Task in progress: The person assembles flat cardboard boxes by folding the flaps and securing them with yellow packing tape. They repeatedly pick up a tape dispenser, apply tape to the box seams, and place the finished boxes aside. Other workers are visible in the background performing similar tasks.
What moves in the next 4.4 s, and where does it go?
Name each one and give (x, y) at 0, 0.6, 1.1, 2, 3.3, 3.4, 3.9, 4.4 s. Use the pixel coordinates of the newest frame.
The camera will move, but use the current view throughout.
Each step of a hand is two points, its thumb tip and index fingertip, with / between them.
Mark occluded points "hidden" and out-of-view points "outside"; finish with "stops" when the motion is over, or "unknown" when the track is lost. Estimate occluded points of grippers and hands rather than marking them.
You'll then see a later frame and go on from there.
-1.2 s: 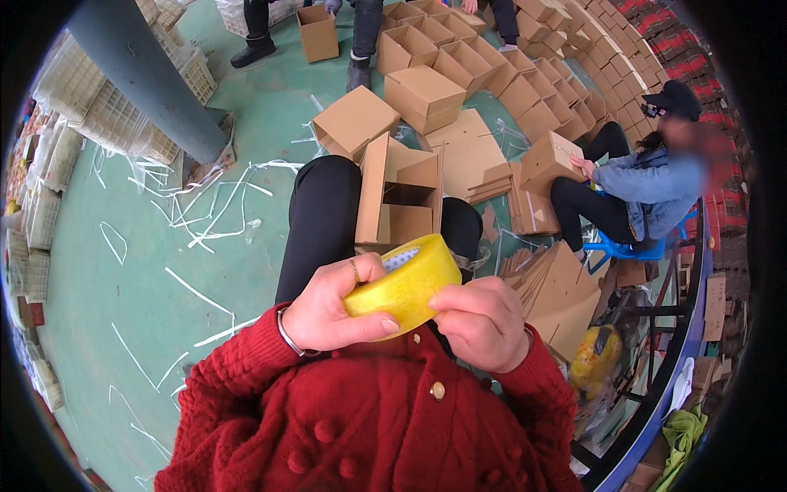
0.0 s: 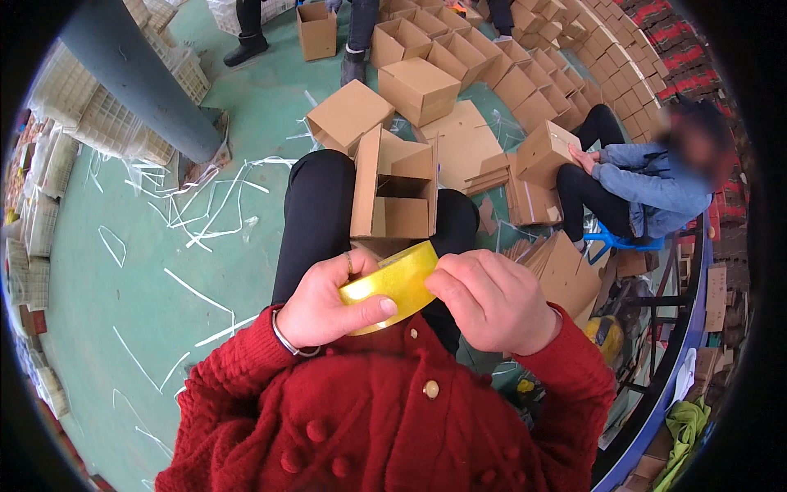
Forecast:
yellow packing tape roll: (391, 288) (388, 282) (382, 281) (369, 307) (373, 309) (373, 310) (370, 308) (374, 300)
left hand: (391, 306)/(376, 288) (380, 299)/(376, 278) (377, 297)/(379, 275) (361, 323)/(349, 307) (383, 326)/(355, 311) (383, 328)/(356, 312) (375, 324)/(348, 312) (379, 323)/(359, 306)
right hand: (447, 286)/(440, 275) (431, 301)/(423, 285) (425, 307)/(412, 289) (407, 331)/(411, 330) (408, 316)/(401, 295) (407, 316)/(401, 297) (405, 318)/(407, 301) (409, 312)/(408, 302)

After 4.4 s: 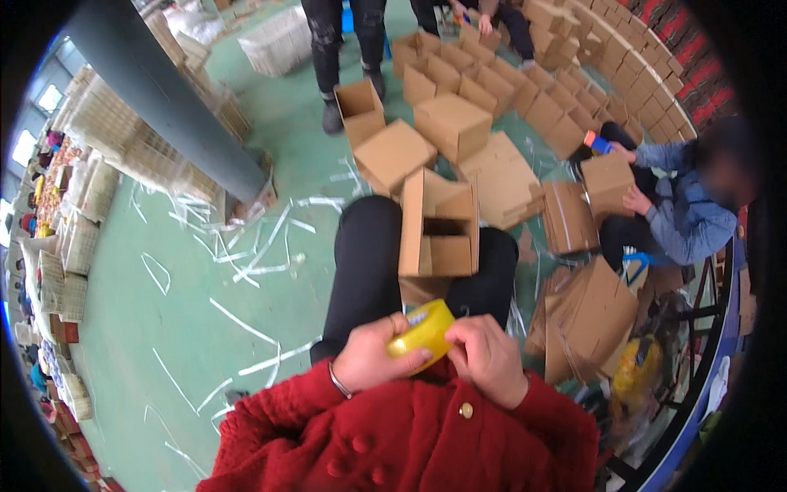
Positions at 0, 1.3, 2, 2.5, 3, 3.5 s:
yellow packing tape roll: (422, 335) (410, 311) (413, 314) (445, 306) (513, 273) (490, 226)
open cardboard box: (439, 228) (439, 228) (439, 228) (439, 228) (434, 226) (423, 238)
left hand: (426, 355)/(407, 339) (415, 352)/(387, 333) (406, 346)/(386, 330) (431, 327)/(420, 316) (419, 263)/(415, 214) (402, 257)/(385, 212)
right hand: (453, 344)/(453, 335) (440, 343)/(443, 325) (443, 331)/(451, 326) (483, 333)/(520, 285) (526, 289)/(528, 271) (479, 240)/(484, 230)

